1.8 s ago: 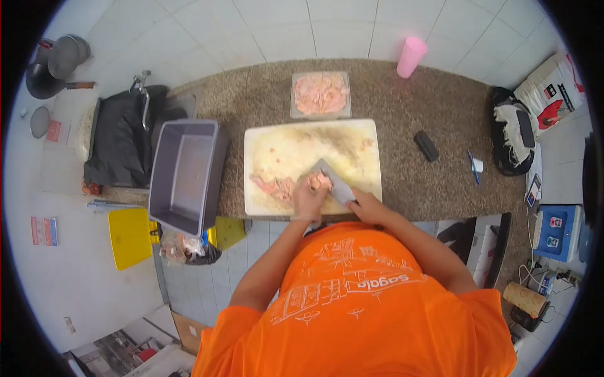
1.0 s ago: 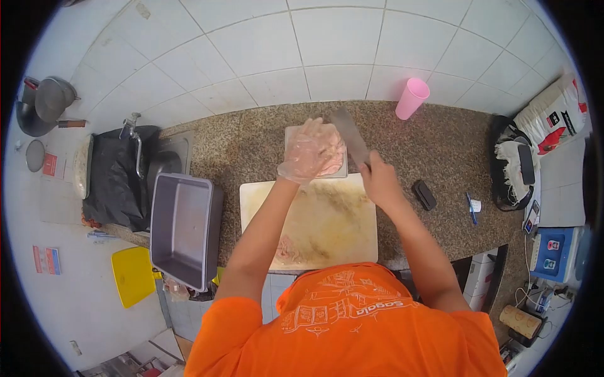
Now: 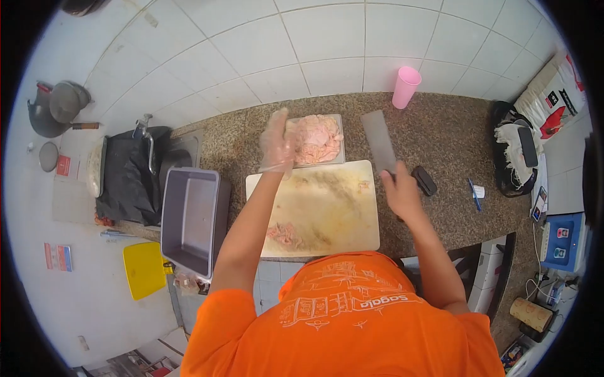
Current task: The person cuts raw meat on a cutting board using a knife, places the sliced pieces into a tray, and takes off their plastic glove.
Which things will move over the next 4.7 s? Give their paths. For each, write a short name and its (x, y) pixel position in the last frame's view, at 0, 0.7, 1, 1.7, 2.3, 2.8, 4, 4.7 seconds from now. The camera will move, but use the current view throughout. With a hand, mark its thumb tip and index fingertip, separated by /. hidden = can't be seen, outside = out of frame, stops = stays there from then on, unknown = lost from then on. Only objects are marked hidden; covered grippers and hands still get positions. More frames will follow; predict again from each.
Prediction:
steel cleaver with dark handle: (380, 143) (362, 162) (374, 216) (369, 215) (345, 213) (334, 211) (341, 224) (351, 233)
bunch of raw meat scraps: (283, 235) (283, 235) (283, 235) (288, 210) (321, 210) (322, 218) (328, 223) (321, 225)
left hand: (305, 130)/(296, 111) (326, 133)/(323, 124) (263, 218)/(252, 222) (283, 199)/(277, 204) (311, 216)/(309, 214) (308, 209)/(307, 207) (324, 237)/(326, 226) (315, 226)/(300, 215)
right hand: (386, 174)/(394, 170) (368, 190)/(375, 183) (380, 242)/(382, 236) (377, 243)/(381, 234) (360, 236)/(366, 234) (350, 231)/(355, 227) (358, 245)/(360, 241) (364, 260)/(369, 255)

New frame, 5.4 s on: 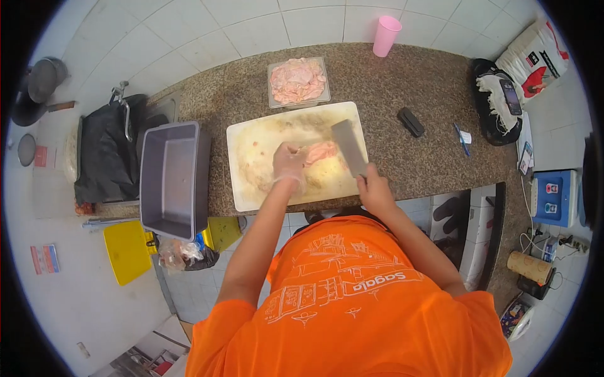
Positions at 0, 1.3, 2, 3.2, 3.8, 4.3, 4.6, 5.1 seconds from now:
steel cleaver with dark handle: (350, 149) (280, 146) (314, 166) (328, 155) (309, 158) (309, 169) (333, 159) (306, 169)
left hand: (305, 151)/(299, 152) (298, 182)/(300, 180) (269, 184)/(263, 179) (287, 172)/(279, 169) (288, 163)/(287, 163) (276, 183)/(277, 178) (280, 170)/(279, 171) (283, 175)/(282, 175)
right hand: (361, 179)/(367, 173) (303, 165)/(302, 158) (337, 182)/(340, 175) (344, 180)/(350, 175) (331, 177)/(332, 169) (331, 187)/(335, 180) (349, 180)/(355, 174) (331, 189)/(334, 186)

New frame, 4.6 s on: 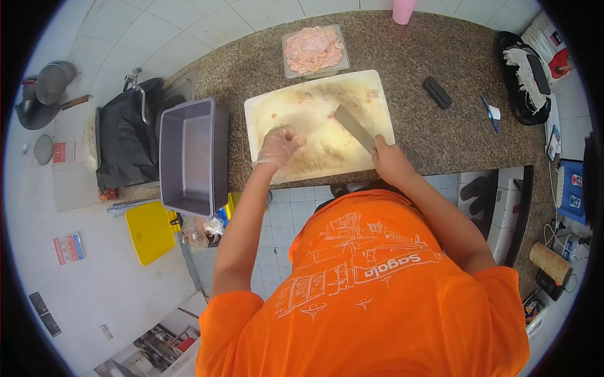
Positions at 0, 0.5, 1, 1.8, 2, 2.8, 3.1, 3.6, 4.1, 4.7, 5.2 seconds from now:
steel cleaver with dark handle: (355, 129) (327, 140) (321, 138) (390, 139) (376, 133) (332, 101) (361, 132) (387, 149) (357, 160) (326, 34) (336, 31)
bunch of raw meat scraps: (347, 122) (341, 126) (341, 126) (341, 126) (341, 126) (341, 126) (348, 138) (350, 144) (349, 149) (312, 31) (316, 39)
left hand: (300, 142)/(298, 143) (304, 147)/(302, 147) (293, 141)/(294, 143) (325, 109)/(322, 97) (327, 100)/(323, 100) (283, 115)/(281, 103) (323, 138)/(321, 120) (345, 152)/(344, 125) (351, 156)/(348, 137) (309, 34)/(313, 33) (308, 27)/(312, 27)
right hand: (373, 152)/(379, 146) (354, 161)/(357, 158) (347, 154)/(349, 148) (391, 167)/(399, 159) (381, 160)/(387, 155) (367, 120)/(357, 112) (389, 152)/(386, 146) (388, 178)/(394, 177) (358, 179)/(362, 181) (341, 53)/(344, 49) (352, 49)/(361, 49)

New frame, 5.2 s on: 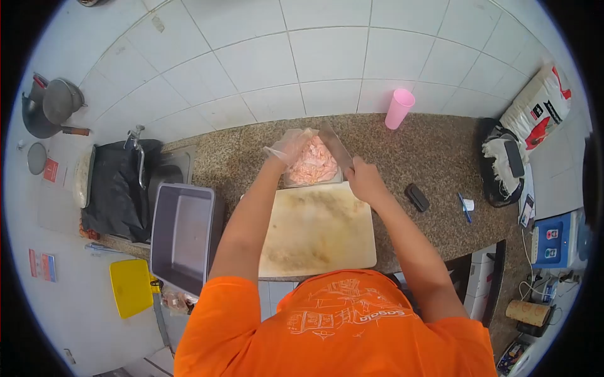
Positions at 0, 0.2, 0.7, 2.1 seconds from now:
steel cleaver with dark handle: (336, 148) (341, 145) (355, 148) (343, 217)
left hand: (311, 138)/(314, 136) (310, 146)/(314, 137) (328, 159)/(337, 148) (310, 278)/(312, 273)
right hand: (348, 169)/(356, 168) (350, 169)/(358, 170) (363, 174)/(366, 172) (342, 236)/(344, 215)

